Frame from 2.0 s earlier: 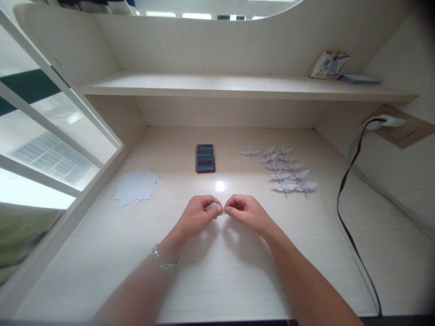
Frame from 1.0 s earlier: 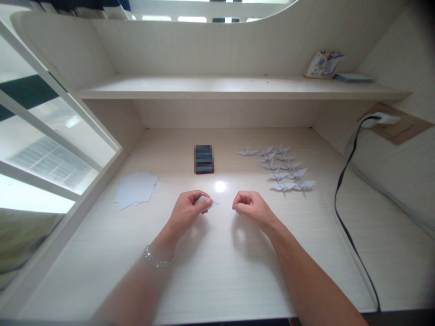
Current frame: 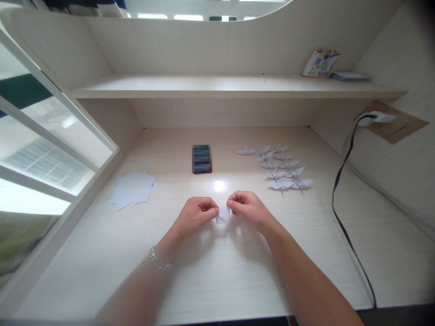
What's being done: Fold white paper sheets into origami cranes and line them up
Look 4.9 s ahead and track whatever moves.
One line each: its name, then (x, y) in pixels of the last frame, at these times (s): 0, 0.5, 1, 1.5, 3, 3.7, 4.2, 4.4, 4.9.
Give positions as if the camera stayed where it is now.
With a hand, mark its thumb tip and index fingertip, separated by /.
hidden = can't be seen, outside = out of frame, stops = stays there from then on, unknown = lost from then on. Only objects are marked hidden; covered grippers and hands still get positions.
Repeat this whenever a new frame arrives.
partly folded white origami paper: (222, 215) (219, 219) (225, 205) (217, 205) (221, 201) (224, 208) (222, 199) (221, 197) (220, 194)
left hand: (215, 211)/(218, 215) (222, 210)/(223, 216) (217, 202)/(219, 203) (219, 201)/(220, 205) (223, 203)/(223, 208) (226, 209)/(225, 214) (224, 206)/(224, 203) (221, 205)/(220, 199) (220, 200)/(222, 199)
right hand: (230, 204)/(232, 208) (225, 209)/(225, 214) (234, 196)/(234, 201) (225, 203)/(222, 206) (223, 200)/(223, 203) (226, 196)/(226, 200) (224, 197)/(224, 200) (224, 198)/(221, 199) (224, 199)/(222, 190)

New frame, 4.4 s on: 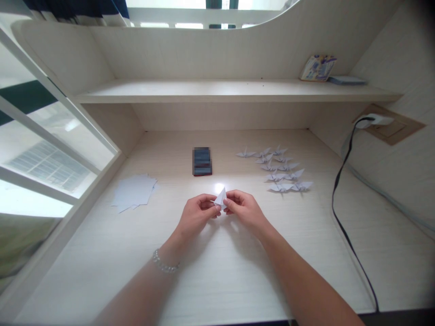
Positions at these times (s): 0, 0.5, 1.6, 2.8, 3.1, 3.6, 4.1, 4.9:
partly folded white origami paper: (221, 199) (220, 196) (218, 197) (216, 198) (220, 204) (221, 205) (219, 208) (221, 208)
left hand: (222, 208)/(221, 201) (221, 202)/(223, 201) (215, 198)/(219, 198) (213, 197)/(217, 201) (221, 202)/(222, 208) (221, 201)/(223, 205) (217, 198)/(221, 201) (216, 199)/(217, 199)
right hand: (224, 200)/(221, 201) (225, 201)/(222, 192) (224, 199)/(217, 195) (225, 197)/(221, 206) (226, 197)/(224, 199) (227, 196)/(225, 199) (226, 200)/(221, 200) (225, 201)/(220, 201)

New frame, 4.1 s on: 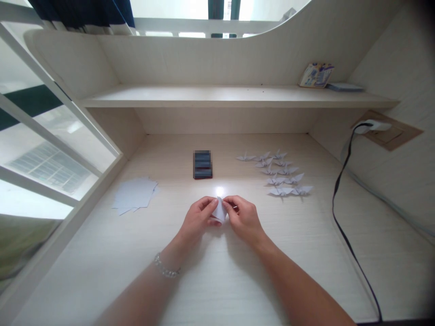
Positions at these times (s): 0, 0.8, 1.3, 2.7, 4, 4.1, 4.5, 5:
partly folded white origami paper: (220, 211) (222, 211) (222, 211) (223, 203) (214, 210) (213, 211) (214, 210) (214, 207)
left hand: (218, 201)/(222, 204) (217, 202)/(218, 202) (216, 203)/(217, 203) (219, 209)/(218, 195) (215, 210)/(220, 204) (216, 211)/(218, 203) (221, 203)/(221, 204) (219, 201)/(222, 205)

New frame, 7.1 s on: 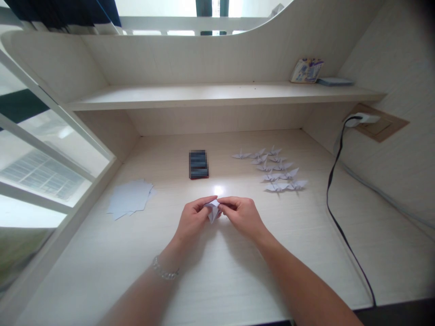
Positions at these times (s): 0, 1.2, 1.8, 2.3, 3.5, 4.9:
partly folded white origami paper: (213, 210) (215, 215) (217, 216) (220, 216) (217, 219) (213, 210)
left hand: (215, 206)/(217, 199) (221, 210)/(222, 217) (222, 211)/(224, 219) (218, 207)/(223, 210) (213, 203)/(214, 207) (217, 208)/(216, 201)
right hand: (221, 207)/(214, 201) (219, 205)/(214, 202) (220, 205)/(215, 203) (221, 204)/(216, 204) (219, 211)/(213, 214) (221, 205)/(216, 201)

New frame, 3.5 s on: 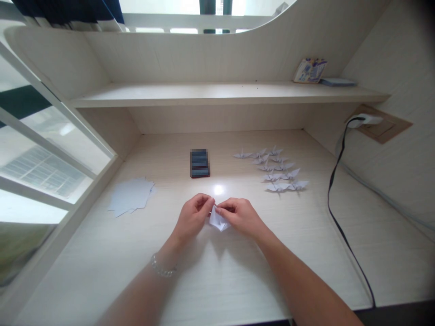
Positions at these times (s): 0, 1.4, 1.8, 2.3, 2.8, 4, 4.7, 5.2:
partly folded white origami paper: (218, 218) (214, 209) (214, 208) (214, 209) (215, 210) (214, 209) (221, 206) (222, 206)
left hand: (214, 202)/(215, 205) (218, 206)/(217, 200) (215, 204)/(215, 199) (217, 209)/(216, 201) (215, 211)/(219, 203) (217, 204)/(218, 208) stops
right hand: (220, 210)/(214, 212) (222, 204)/(217, 200) (221, 205)/(216, 200) (222, 208)/(216, 203) (222, 208)/(219, 204) (219, 205)/(217, 206) (221, 204)/(221, 205) (223, 204)/(222, 206)

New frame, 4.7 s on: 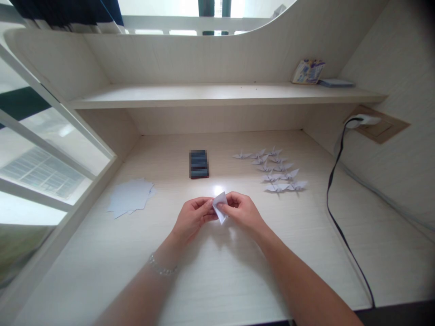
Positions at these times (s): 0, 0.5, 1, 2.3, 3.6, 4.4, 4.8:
partly folded white origami paper: (220, 206) (221, 206) (217, 206) (219, 206) (220, 221) (221, 223) (217, 211)
left hand: (214, 202)/(219, 203) (217, 203)/(222, 204) (215, 203)/(216, 202) (214, 205)/(220, 201) (222, 216)/(222, 218) (222, 218)/(222, 222) (218, 206)/(220, 207)

